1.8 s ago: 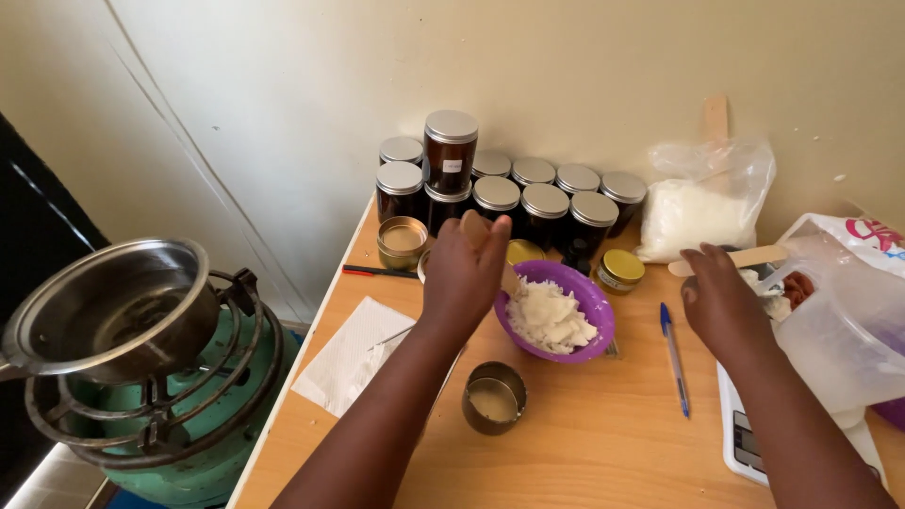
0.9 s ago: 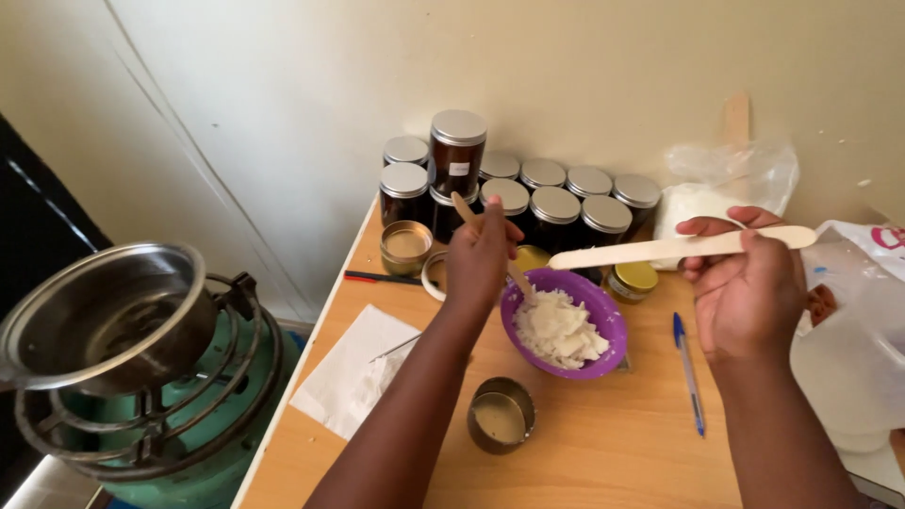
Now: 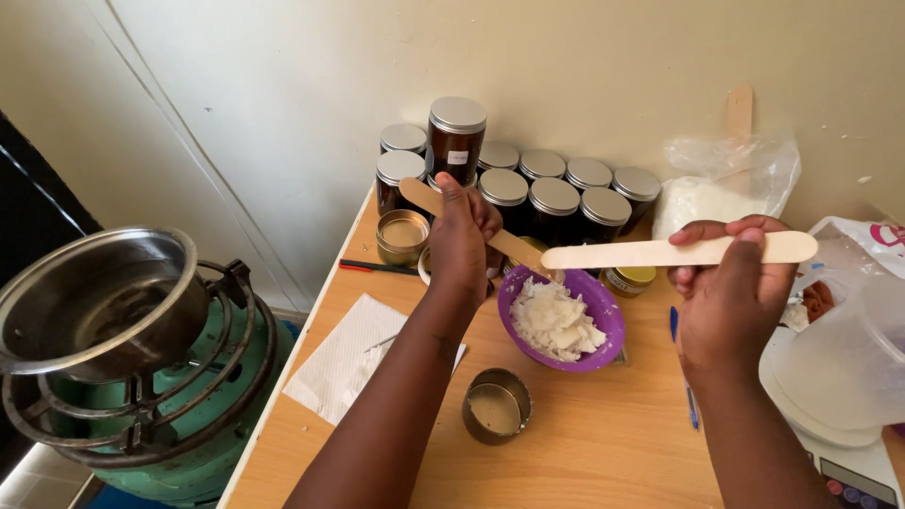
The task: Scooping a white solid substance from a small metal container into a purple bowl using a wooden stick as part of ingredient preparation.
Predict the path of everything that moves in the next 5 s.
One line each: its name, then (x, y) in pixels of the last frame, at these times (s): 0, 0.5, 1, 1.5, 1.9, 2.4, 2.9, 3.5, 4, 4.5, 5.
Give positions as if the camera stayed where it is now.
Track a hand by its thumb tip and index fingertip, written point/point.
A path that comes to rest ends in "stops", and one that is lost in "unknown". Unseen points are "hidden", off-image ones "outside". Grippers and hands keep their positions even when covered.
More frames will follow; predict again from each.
tan wooden stick: (481, 229) (491, 235) (487, 235) (487, 233) (496, 242) (504, 243) (508, 241) (510, 240) (506, 238) (502, 237) (523, 224)
pale wooden stick: (679, 252) (673, 257) (666, 259) (668, 262) (639, 269) (628, 277) (635, 280) (636, 274) (651, 272) (679, 270) (705, 254)
left hand: (439, 172)/(475, 223) (461, 182)/(483, 236) (458, 180)/(479, 236) (456, 179)/(479, 232) (466, 186)/(494, 236) (471, 183)/(503, 237) (497, 187)/(500, 238) (496, 188)/(501, 238) (493, 185)/(500, 236) (481, 180)/(494, 236) (523, 210)/(525, 219)
right hand: (745, 236)/(738, 237) (734, 234)/(724, 237) (723, 235)/(710, 240) (717, 242)/(706, 242) (671, 245)/(652, 249) (647, 252)/(632, 255) (664, 267)/(652, 262) (655, 261)/(638, 254) (671, 254)/(652, 250) (716, 254)/(705, 247) (743, 228)/(726, 230)

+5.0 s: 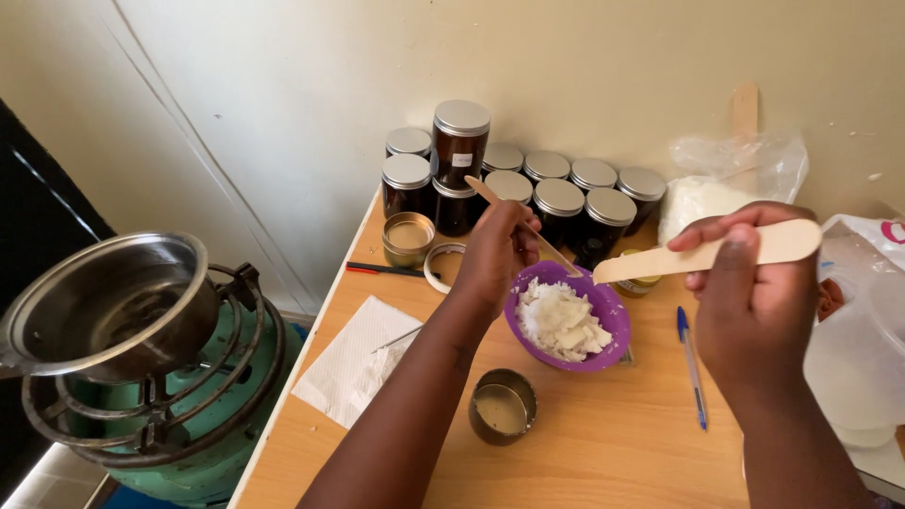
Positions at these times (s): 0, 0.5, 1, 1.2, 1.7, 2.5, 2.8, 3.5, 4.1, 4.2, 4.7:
tan wooden stick: (525, 226) (522, 223) (512, 223) (507, 223) (505, 224) (521, 230) (526, 230) (521, 230) stops
pale wooden stick: (706, 254) (665, 251) (650, 254) (647, 260) (658, 256) (664, 252) (659, 256) stops
left hand: (524, 212)/(527, 221) (529, 196)/(548, 231) (509, 186)/(526, 217) (500, 182)/(517, 214) (494, 182)/(512, 216) (520, 194)/(532, 230) (530, 196)/(539, 233) (515, 191)/(528, 224) (505, 189)/(520, 220) (517, 192)/(531, 227) (521, 188)/(530, 222)
right hand: (743, 228)/(726, 230) (706, 222)/(711, 226) (706, 218)/(693, 230) (695, 224)/(683, 234) (710, 221)/(701, 232) (728, 211)/(713, 230) (726, 216)/(710, 233) (723, 219)/(707, 231) (725, 218)/(713, 228) (727, 215)/(715, 233) (694, 228)/(687, 234)

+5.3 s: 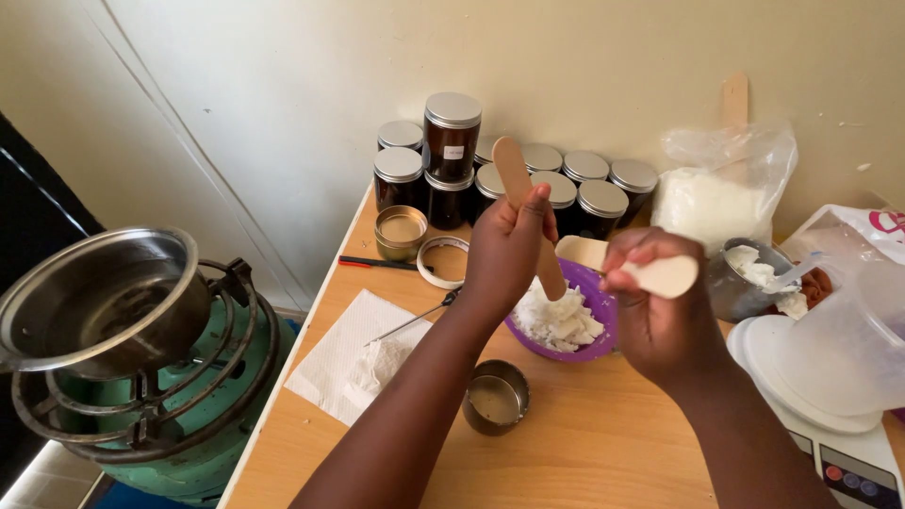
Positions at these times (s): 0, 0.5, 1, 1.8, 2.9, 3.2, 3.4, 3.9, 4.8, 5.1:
tan wooden stick: (529, 219) (501, 210) (502, 206) (503, 209) (511, 232) (503, 228) stops
pale wooden stick: (626, 263) (603, 276) (616, 269) (666, 247) (656, 250) (666, 254) (686, 244) (631, 256) (616, 253) (599, 264)
left hand: (545, 183)/(555, 232) (503, 177)/(522, 210) (491, 178)/(518, 207) (497, 166)/(519, 213) (501, 192)/(517, 221) (496, 195)/(514, 229) (494, 193)/(510, 227) (502, 191)/(518, 227) (487, 191)/(505, 224) (490, 192)/(508, 221)
right hand: (610, 270)/(631, 258) (592, 286)/(602, 273) (638, 269)/(636, 261) (672, 209)/(692, 231) (704, 214)/(680, 236) (726, 207)/(691, 234) (739, 206)/(709, 228) (639, 254)/(640, 259) (642, 259)/(607, 243) (622, 264)/(586, 253)

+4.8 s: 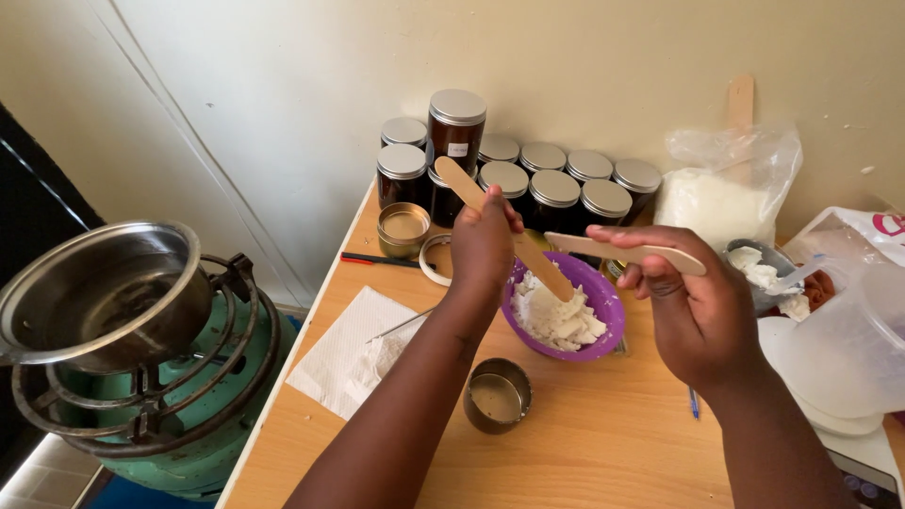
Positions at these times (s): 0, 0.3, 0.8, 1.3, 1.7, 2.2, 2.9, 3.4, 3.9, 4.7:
tan wooden stick: (505, 229) (509, 231) (502, 229) (505, 232) (511, 226) (505, 210) (490, 229) (489, 229) (499, 233) (522, 244)
pale wooden stick: (624, 252) (606, 263) (609, 265) (663, 243) (617, 256) (706, 224) (663, 250) (657, 248) (675, 236) (694, 244)
left hand: (492, 189)/(511, 222) (495, 190)/(514, 219) (490, 189)/(509, 220) (495, 193)/(514, 232) (501, 186)/(521, 223) (497, 175)/(525, 195) (502, 192)/(501, 243) (493, 189)/(487, 228) (499, 187)/(493, 240) (530, 210)/(515, 253)
right hand: (651, 258)/(614, 242) (630, 263)/(593, 251) (632, 263)/(593, 257) (709, 226)/(669, 235) (641, 251)/(611, 243) (765, 210)/(733, 209) (713, 233)/(680, 239) (695, 232)/(665, 238) (715, 221)/(686, 222) (735, 201)/(749, 223)

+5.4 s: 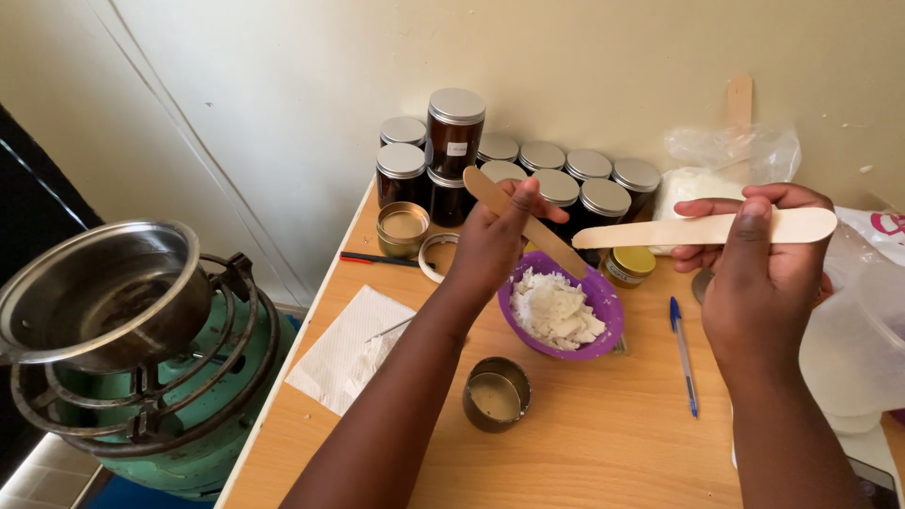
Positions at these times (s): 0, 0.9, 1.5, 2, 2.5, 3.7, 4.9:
tan wooden stick: (525, 223) (492, 232) (478, 217) (492, 219) (558, 227) (636, 310) (650, 326)
pale wooden stick: (703, 230) (665, 243) (782, 206) (744, 247) (744, 264) stops
small metal tin: (496, 393) (496, 393) (496, 393) (496, 393) (496, 393) (499, 392) (520, 404)
left hand: (534, 177)/(550, 217) (453, 183)/(505, 240) (402, 183)/(460, 199) (420, 178)/(475, 198) (555, 195)/(578, 204) (515, 440)/(478, 334) (531, 458)/(518, 355)
right hand: (756, 205)/(754, 205) (701, 213)/(690, 212) (755, 206)/(786, 203) (706, 249)/(716, 266) (622, 241)/(608, 222) (692, 239)/(656, 238) (748, 248)/(688, 260)

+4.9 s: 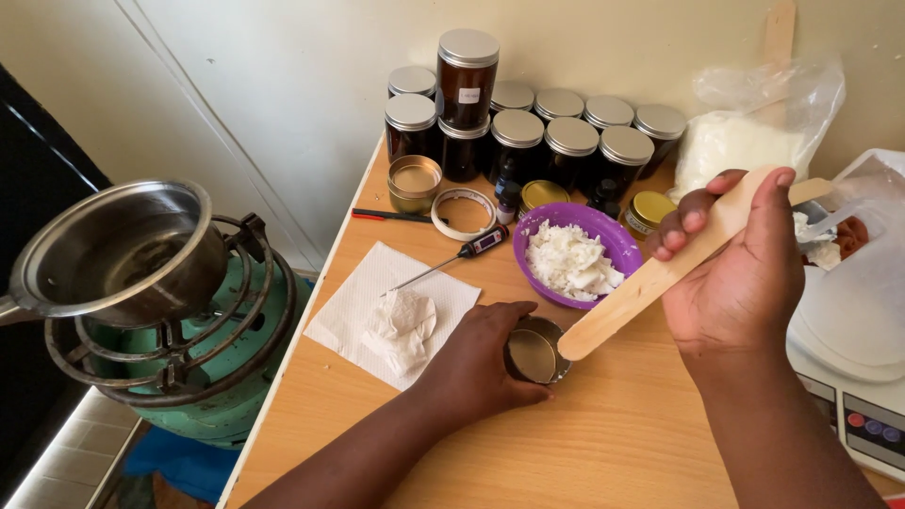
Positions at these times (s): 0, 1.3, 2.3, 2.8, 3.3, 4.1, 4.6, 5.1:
tan wooden stick: (674, 264) (737, 264) (795, 258) (802, 257) (819, 255) (801, 256) (798, 256) (790, 257)
small metal tin: (536, 352) (543, 337) (509, 319) (494, 317) (494, 317) (499, 319) (462, 198) (469, 202)
round gold tin lid: (414, 177) (414, 177) (414, 177) (414, 177) (409, 165) (499, 307) (461, 179) (470, 187)
left hand: (547, 402)/(534, 304) (555, 365)/(545, 292) (526, 353)/(493, 265) (477, 245)/(437, 194) (436, 184)/(397, 137) (511, 351)/(497, 251) (477, 213)/(451, 128) (492, 218)/(457, 113)
right hand: (788, 173)/(718, 193) (892, 206)/(851, 211) outside outside outside outside outside outside

